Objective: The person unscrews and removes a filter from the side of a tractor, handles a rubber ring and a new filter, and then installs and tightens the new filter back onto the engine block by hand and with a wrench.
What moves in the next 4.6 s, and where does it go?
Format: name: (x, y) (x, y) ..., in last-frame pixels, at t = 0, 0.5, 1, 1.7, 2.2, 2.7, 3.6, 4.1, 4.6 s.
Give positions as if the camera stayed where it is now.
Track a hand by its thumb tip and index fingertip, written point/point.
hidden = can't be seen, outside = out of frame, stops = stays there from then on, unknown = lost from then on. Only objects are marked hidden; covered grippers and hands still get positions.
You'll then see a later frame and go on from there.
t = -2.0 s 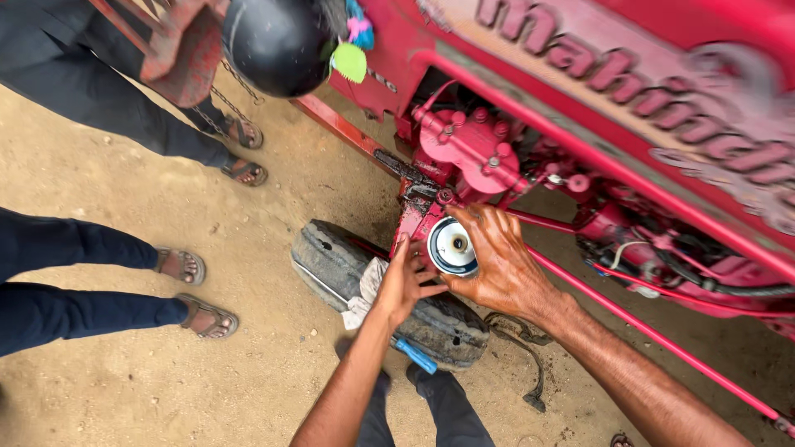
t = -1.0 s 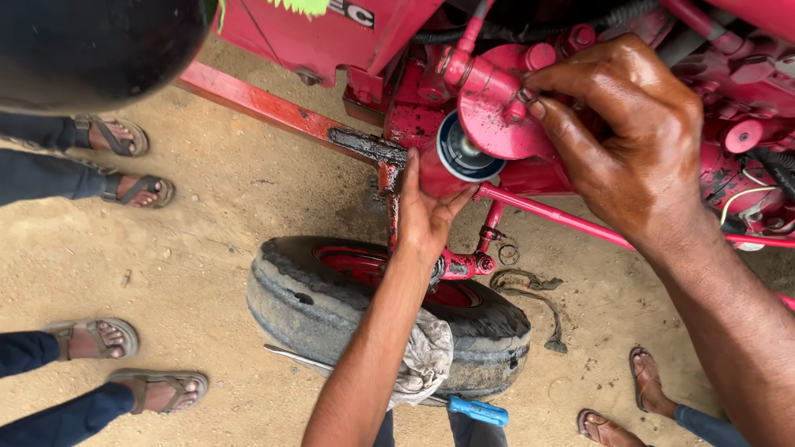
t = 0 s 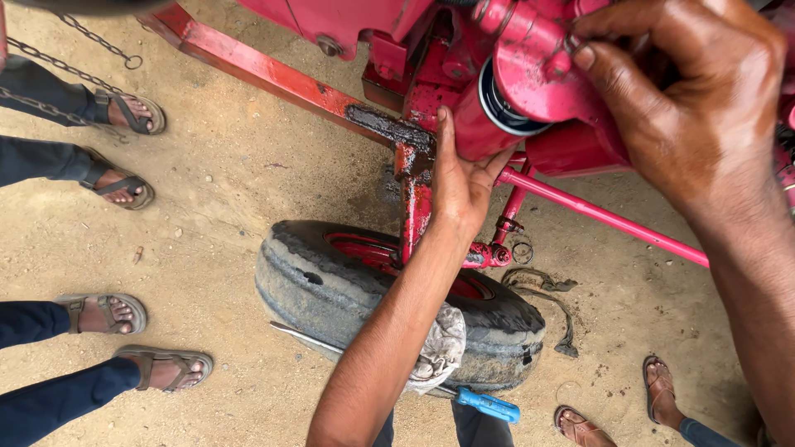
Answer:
red filter canister with filter element: (492, 115) (479, 116) (477, 127) (474, 129) (470, 134) (464, 130) (467, 122) (462, 128) (467, 129)
filter housing centre bolt: (573, 43) (558, 50) (565, 66) (583, 36) (591, 28) (586, 33) (576, 41) hidden hidden
left hand: (437, 115)/(475, 103) (426, 112)/(464, 96) (431, 113)/(469, 104) (434, 110)/(463, 97) (434, 110)/(467, 96) (436, 109)/(459, 112) (442, 97)/(468, 99) (443, 106)/(475, 97) (445, 107)/(476, 99)
right hand: (594, 70)/(594, 55) (581, 62)/(579, 43) (564, 84)/(564, 52) (565, 68)/(568, 40) (545, 71)/(574, 39) (541, 60)/(574, 64) (543, 60)/(569, 49) (547, 75)/(567, 58) (537, 87)/(571, 75)

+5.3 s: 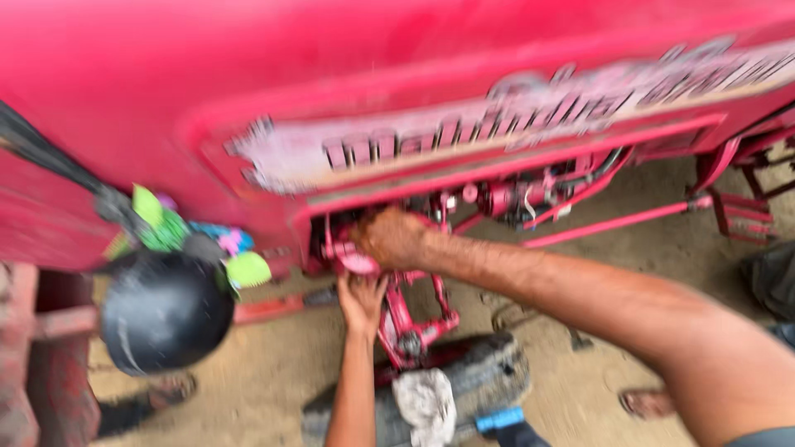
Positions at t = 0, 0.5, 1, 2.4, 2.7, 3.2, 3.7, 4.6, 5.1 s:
red filter canister with filter element: (361, 274) (380, 258) (380, 258) hidden hidden hidden hidden hidden hidden
filter housing centre bolt: hidden (386, 225) (386, 225) (376, 229) (374, 223) stops
silver ring wrench: hidden outside hidden (434, 239) (393, 267) (416, 250) (425, 219) (421, 249) (429, 238)
left hand: (343, 273)/(354, 259) (372, 320)/(374, 311) (362, 262)/(363, 251) (367, 219)/(363, 215) (366, 216)/(360, 212) (364, 219)/(359, 216) (358, 218)/(355, 216) (353, 213)/(357, 210) (364, 221)/(359, 218)
right hand: (365, 251)/(363, 235) (415, 142)/(411, 129) unknown

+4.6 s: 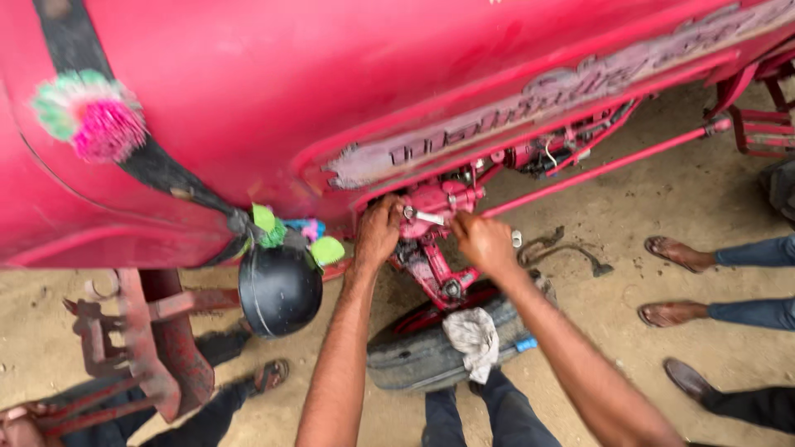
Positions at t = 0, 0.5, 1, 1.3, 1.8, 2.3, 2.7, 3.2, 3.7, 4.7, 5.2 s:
filter housing centre bolt: (407, 212) (412, 212) (414, 210) (411, 206) (412, 213) (410, 200) (409, 211) (410, 206) (418, 210) (451, 199) (454, 203)
silver ring wrench: (461, 225) (466, 214) (463, 225) (461, 222) (464, 205) (461, 222) (461, 196) (465, 198) (475, 205) (502, 167) (513, 181)
left hand: (399, 205)/(401, 201) (409, 210)/(403, 207) (398, 215)/(402, 200) (397, 212)/(401, 196) (402, 217)/(403, 200) (400, 212)/(402, 197) (399, 216)/(402, 200) (400, 213)/(402, 197) (413, 213)/(413, 198) (435, 216)/(454, 197) (438, 209)/(438, 174)
right hand: (452, 218)/(460, 214) (457, 214)/(458, 209) (451, 211)/(455, 196) (447, 215)/(450, 212) (448, 207)/(450, 196) (449, 215)/(460, 206) (445, 199)/(450, 197) (461, 208)/(460, 191) (456, 212)/(463, 197) (494, 172)/(497, 165) (515, 195)/(511, 166)

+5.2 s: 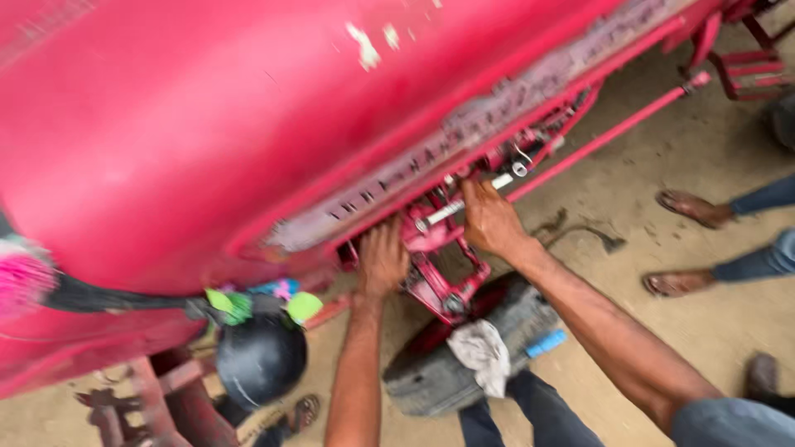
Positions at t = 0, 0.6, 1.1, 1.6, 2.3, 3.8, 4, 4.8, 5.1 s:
filter housing centre bolt: (422, 225) (410, 215) (359, 245) stops
silver ring wrench: (471, 199) (456, 180) (552, 358) (560, 364) (558, 369) (528, 383) (532, 384) (537, 366) (537, 387)
dirty white rag: (479, 355) (479, 355) (481, 357) (398, 303) (360, 253) (395, 295) (364, 276) (372, 274) (381, 268)
long blue-handled screwdriver: (515, 358) (515, 358) (518, 358) (504, 366) (529, 341) (501, 355) (503, 356) (504, 337) (507, 362)
left hand: (402, 239)/(394, 204) (404, 242)/(389, 210) (479, 360)/(483, 341) (384, 293)/(360, 291) (385, 261)/(358, 239) (366, 287)/(359, 273) (379, 285)/(349, 267) (359, 276)/(358, 265) (352, 262)/(358, 243)
right hand: (476, 213)/(466, 184) (456, 199)/(447, 184) (538, 361)/(525, 344) (545, 378)/(549, 372) (550, 375)/(545, 366) (519, 390)/(521, 389) (523, 393)/(523, 390) (524, 373)/(517, 365) (527, 397)/(523, 396)

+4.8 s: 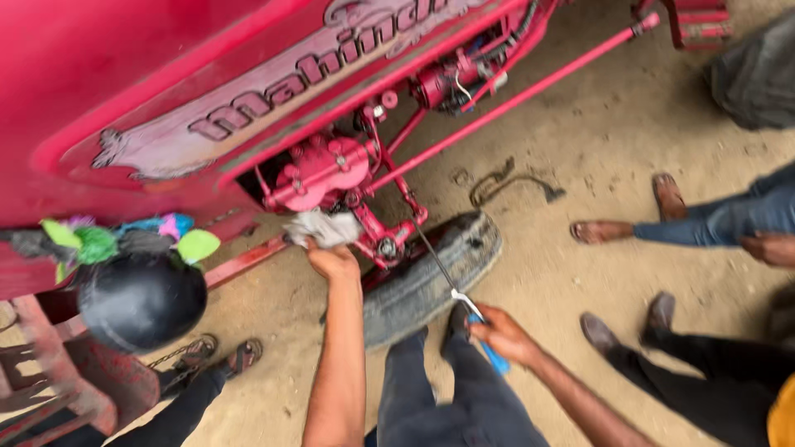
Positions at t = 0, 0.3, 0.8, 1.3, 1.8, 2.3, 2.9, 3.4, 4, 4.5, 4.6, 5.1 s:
silver ring wrench: (484, 320) (484, 340) (481, 340) (494, 329) (501, 329) (511, 332) (512, 340) (496, 338) (487, 306) (541, 269) (548, 266) (520, 286)
dirty white rag: (324, 228) (335, 222) (369, 208) (353, 215) (348, 201) (285, 232) (289, 235) (364, 218) (481, 268) (523, 225) (532, 223) (543, 270)
long blue-handled screwdriver: (456, 293) (458, 316) (456, 319) (468, 305) (470, 308) (475, 306) (477, 316) (471, 311) (466, 270) (499, 239) (503, 243) (498, 270)
left hand: (309, 230)/(309, 219) (303, 215)/(309, 195) (345, 203)/(350, 186) (316, 205)/(323, 188) (360, 231)/(356, 208) (301, 248)/(304, 223) (292, 233)/(277, 220) (314, 216)/(323, 199) (469, 264)/(479, 258) (499, 223)/(504, 226) (505, 232)/(511, 234) (522, 265)/(515, 263)
right hand: (472, 328)/(465, 320) (474, 350)/(470, 350) (474, 348)/(472, 350) (487, 338)/(486, 341) (495, 342)/(492, 344) (502, 340)/(498, 340) (506, 350)/(501, 349) (488, 348)/(485, 347) (477, 311)/(487, 309) (572, 212)/(558, 214) (563, 157)/(550, 157) (513, 30)/(517, 40)

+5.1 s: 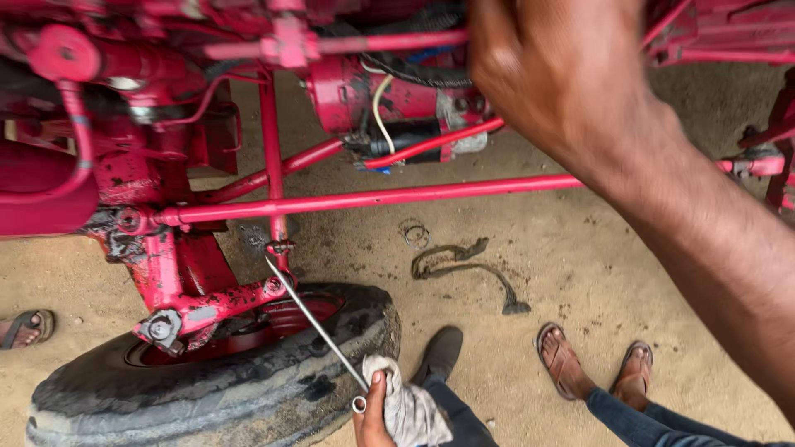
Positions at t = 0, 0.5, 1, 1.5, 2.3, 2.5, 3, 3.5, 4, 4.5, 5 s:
silver ring wrench: (363, 411) (325, 420) (318, 426) (323, 418) (354, 414) (327, 410) (322, 404) (398, 430) outside outside outside
dirty white rag: (407, 407) (380, 391) (372, 400) (373, 399) (379, 371) (359, 374) (365, 388) (357, 384) (580, 412) (730, 410) (651, 421)
long blue-handled screwdriver: (352, 370) (315, 378) (308, 381) (319, 376) (329, 338) (310, 345) (313, 349) (290, 346) (383, 294) (680, 445) outside
left hand: (383, 385)/(383, 371) (368, 376)/(367, 364) (357, 375)/(358, 366) (353, 376)/(356, 369) (354, 341)/(367, 344) (335, 351)/(349, 346) (341, 359)/(347, 362) (380, 347)/(386, 342) (493, 328)/(489, 312) (720, 439)/(695, 365) (623, 430)/(618, 394)
right hand: outside/(491, 16) outside outside outside outside outside outside (411, 398)/(403, 407) outside outside/(721, 426) outside

